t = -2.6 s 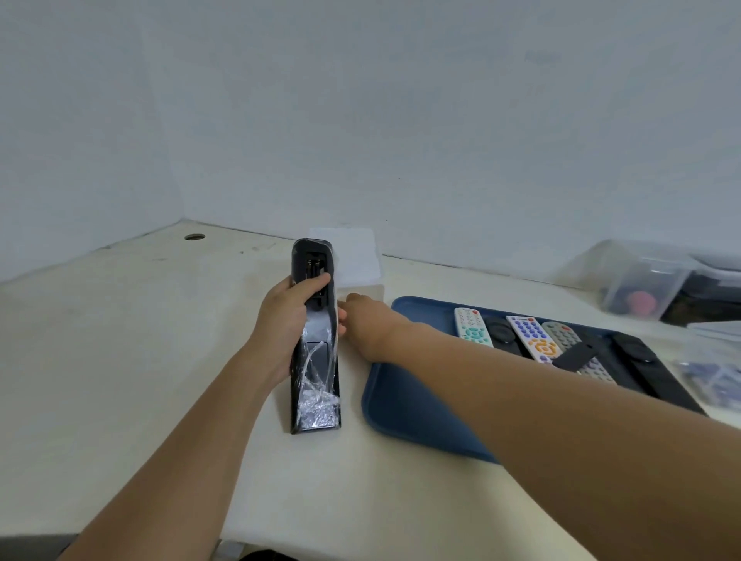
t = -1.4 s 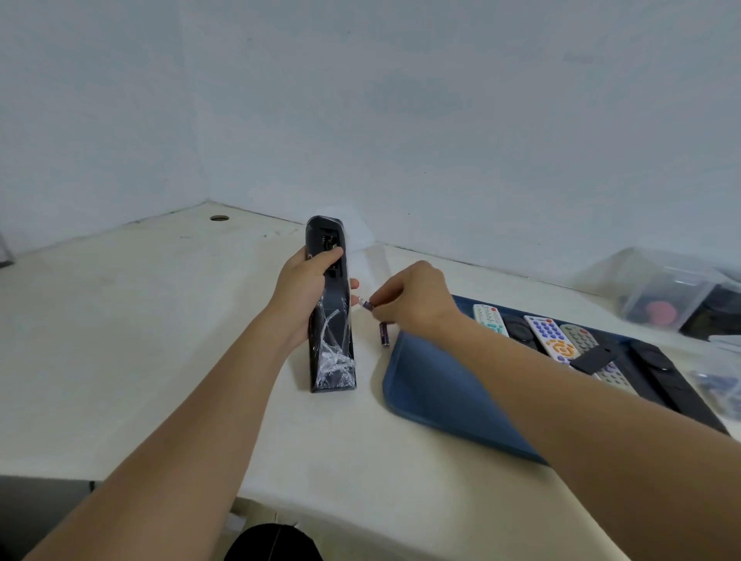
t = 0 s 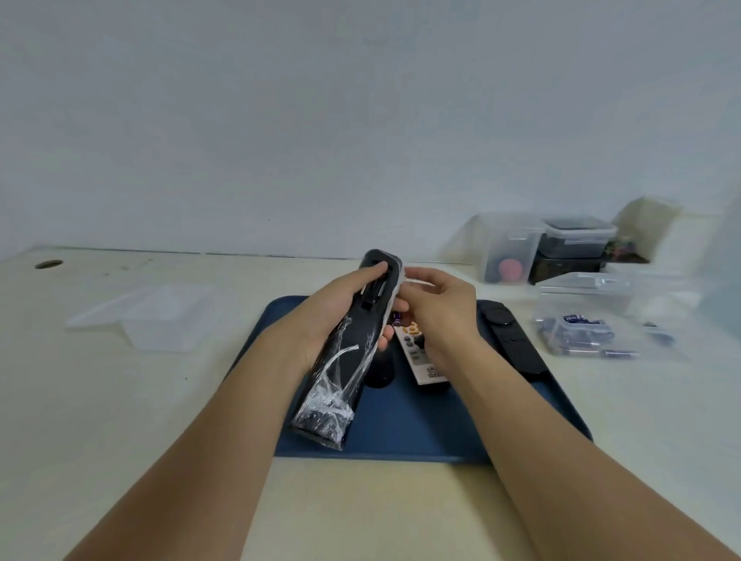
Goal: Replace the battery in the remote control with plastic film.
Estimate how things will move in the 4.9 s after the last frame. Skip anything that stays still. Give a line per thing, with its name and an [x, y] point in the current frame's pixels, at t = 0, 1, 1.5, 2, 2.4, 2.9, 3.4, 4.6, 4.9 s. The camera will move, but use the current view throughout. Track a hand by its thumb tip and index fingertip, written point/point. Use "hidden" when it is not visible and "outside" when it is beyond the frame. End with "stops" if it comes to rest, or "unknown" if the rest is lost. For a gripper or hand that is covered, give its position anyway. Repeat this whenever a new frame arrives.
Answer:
long black remote in plastic film: [351, 347] [364, 339] [369, 344] [377, 349] [377, 337] [379, 341] [378, 343] [367, 343] [365, 342]
small purple battery: hidden [366, 283] [368, 274] [382, 274] [380, 267] [383, 272] [384, 279] [370, 273] [368, 274]
small purple battery: hidden hidden hidden hidden hidden hidden [395, 276] [378, 271] [376, 272]
left hand: [394, 267]/[408, 311] [345, 259]/[384, 279] [355, 260]/[392, 283] [387, 271]/[407, 289] [384, 265]/[409, 288] [384, 269]/[408, 293] [376, 265]/[413, 290] [378, 277]/[394, 293] [377, 279]/[396, 298]
right hand: [394, 290]/[399, 275] [364, 290]/[361, 280] [364, 288]/[384, 251] [380, 292]/[395, 256] [407, 252]/[388, 266] [410, 267]/[402, 264] [403, 255]/[404, 255] [446, 331]/[423, 318] [448, 334]/[438, 324]

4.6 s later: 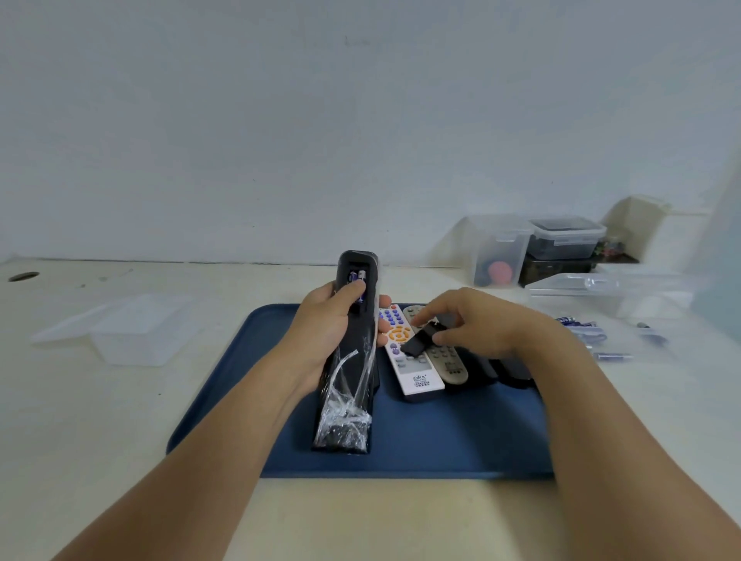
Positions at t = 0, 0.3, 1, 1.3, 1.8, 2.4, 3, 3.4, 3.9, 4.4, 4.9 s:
long black remote in plastic film: [351, 352] [348, 351] [354, 345] [352, 344] [367, 344] [370, 342] [383, 350] [389, 355] [377, 354] stops
black battery cover: [421, 340] [425, 338] [387, 292] [376, 300] [375, 283] [377, 275] [384, 276] [388, 279] stops
left hand: [361, 282]/[379, 299] [360, 284]/[380, 304] [350, 258]/[387, 286] [351, 257]/[385, 290] [352, 268]/[375, 274] [376, 265]/[387, 268] [409, 301]/[394, 278] [409, 303]/[402, 273] [401, 308]/[407, 284] [399, 277]/[413, 288] [394, 289]/[406, 285]
right hand: [433, 337]/[410, 324] [435, 340]/[425, 330] [399, 297]/[402, 304] [385, 297]/[391, 315] [384, 270]/[380, 300] [383, 270]/[380, 291] [384, 269]/[388, 290] [386, 256]/[425, 301] [386, 257]/[388, 285] [375, 264]/[373, 281] [378, 265]/[378, 280]

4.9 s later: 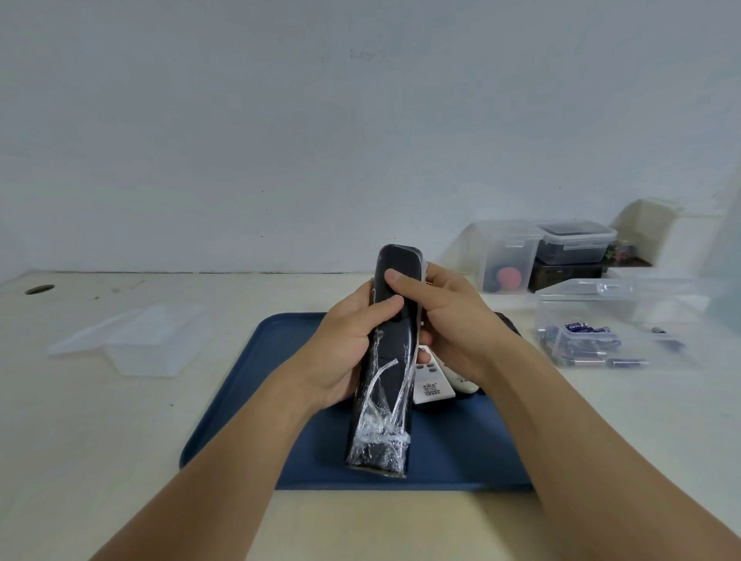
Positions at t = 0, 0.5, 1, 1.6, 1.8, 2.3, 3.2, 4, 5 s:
long black remote in plastic film: [389, 360] [340, 275] [266, 345] [281, 348] [284, 331] [283, 340] [282, 356] stops
clear lidded box of batteries: [609, 340] [609, 340] [609, 340] [609, 340] [609, 340] [613, 344] [628, 336] hidden hidden
empty translucent lidded box: [155, 341] [155, 341] [155, 341] [155, 341] [155, 341] [155, 341] hidden [136, 343] [148, 374]
left hand: [404, 298]/[416, 293] [350, 263]/[343, 233] [296, 292]/[296, 287] [305, 359]/[276, 347] [316, 342]/[278, 331] [335, 310]/[314, 297] [594, 328]/[578, 298] [135, 346]/[105, 353] [138, 353]/[169, 327]
right hand: [387, 273]/[388, 288] [336, 305]/[335, 289] [309, 334]/[292, 312] [311, 364]/[338, 371] [350, 307]/[357, 291] [530, 307]/[555, 295] [607, 302]/[589, 289] [171, 322]/[207, 298] [148, 387]/[161, 322]

